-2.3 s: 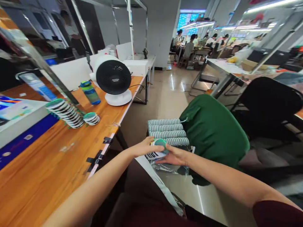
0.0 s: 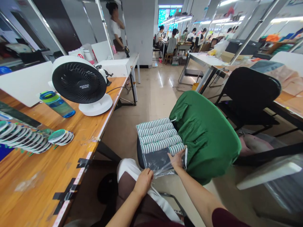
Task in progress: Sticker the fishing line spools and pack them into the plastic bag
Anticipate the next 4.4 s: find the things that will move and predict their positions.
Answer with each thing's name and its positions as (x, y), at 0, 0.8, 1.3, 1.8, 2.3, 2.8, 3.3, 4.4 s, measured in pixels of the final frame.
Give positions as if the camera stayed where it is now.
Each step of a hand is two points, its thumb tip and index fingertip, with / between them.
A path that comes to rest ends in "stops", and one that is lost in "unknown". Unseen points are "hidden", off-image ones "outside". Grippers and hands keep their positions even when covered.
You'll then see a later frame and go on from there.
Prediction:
tall stack of green and white spools: (21, 137) (21, 137) (21, 137) (19, 155) (17, 158) (11, 222) outside outside
clear plastic bag of spools: (160, 146) (166, 152) (152, 139) stops
left hand: (150, 175)/(152, 179) (157, 189)/(154, 180) outside outside/(17, 147) outside/(17, 150) outside/(21, 205) outside outside/(13, 213)

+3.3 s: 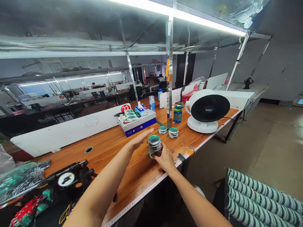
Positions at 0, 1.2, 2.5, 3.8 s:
tall stack of green and white spools: (154, 146) (155, 146) outside outside
clear plastic bag of spools: (260, 202) (260, 202) (260, 202) (291, 218)
left hand: (156, 131)/(158, 135) (156, 138)/(159, 143) unknown
right hand: (153, 154)/(159, 142) (154, 155)/(159, 143) outside outside

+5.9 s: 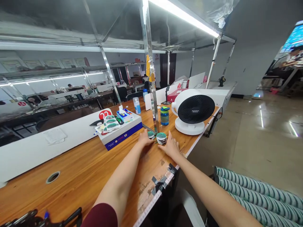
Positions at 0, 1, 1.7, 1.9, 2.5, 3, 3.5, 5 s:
short stack of green and white spools: (161, 138) (157, 150) (156, 147) (165, 147) outside outside outside outside
short stack of green and white spools: hidden (157, 143) (155, 141) (163, 140) outside outside outside (232, 221)
clear plastic bag of spools: (258, 199) (258, 199) (258, 199) (258, 199) outside outside outside (270, 223)
right hand: (160, 145)/(170, 131) (155, 156)/(163, 142) (156, 153)/(161, 141) (164, 155)/(169, 139) outside outside outside outside

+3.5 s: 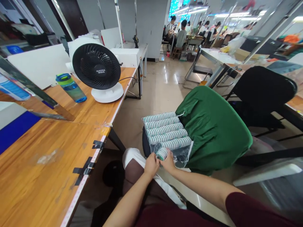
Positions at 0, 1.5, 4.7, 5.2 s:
short stack of green and white spools: (161, 153) (154, 151) hidden hidden

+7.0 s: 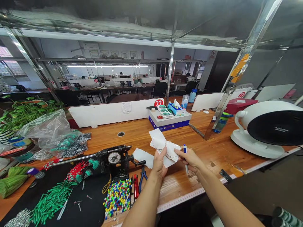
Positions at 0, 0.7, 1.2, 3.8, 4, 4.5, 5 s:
bunch of white sticker sheets: (163, 148) (160, 148) (158, 149) (186, 171) (180, 165) (167, 155) (164, 153)
white backing strip with circles: hidden (175, 158) (191, 160) stops
white backing paper pieces: (143, 157) (143, 157) (143, 157) (152, 156) (153, 140) (166, 134) (174, 138)
blue and white pen: (186, 158) (187, 160) (207, 159) hidden (153, 130) (168, 123) (170, 124)
left hand: (167, 146)/(167, 142) (160, 144)/(159, 143) (153, 145)/(153, 142) (186, 166)/(188, 163) (180, 161)/(181, 157) (159, 148)/(164, 144) (163, 150)/(164, 146)
right hand: (174, 149)/(178, 153) (176, 158)/(177, 162) (200, 159)/(204, 162) (149, 153)/(149, 149) (152, 138)/(152, 136) (165, 136)/(166, 132) (165, 137)/(168, 134)

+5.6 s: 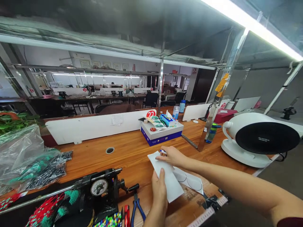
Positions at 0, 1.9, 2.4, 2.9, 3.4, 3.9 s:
bunch of white sticker sheets: (166, 175) (158, 121) (162, 122) stops
white backing strip with circles: (190, 181) (190, 181) (190, 181) (192, 173) (183, 182) (186, 184)
blue and white pen: (163, 152) hidden (179, 136) (200, 170) (222, 182) (183, 163)
left hand: (165, 167)/(163, 164) (155, 114)/(153, 115) (161, 120)/(160, 116) (176, 179)/(177, 171) (181, 194)/(184, 190) (202, 214)/(188, 187)

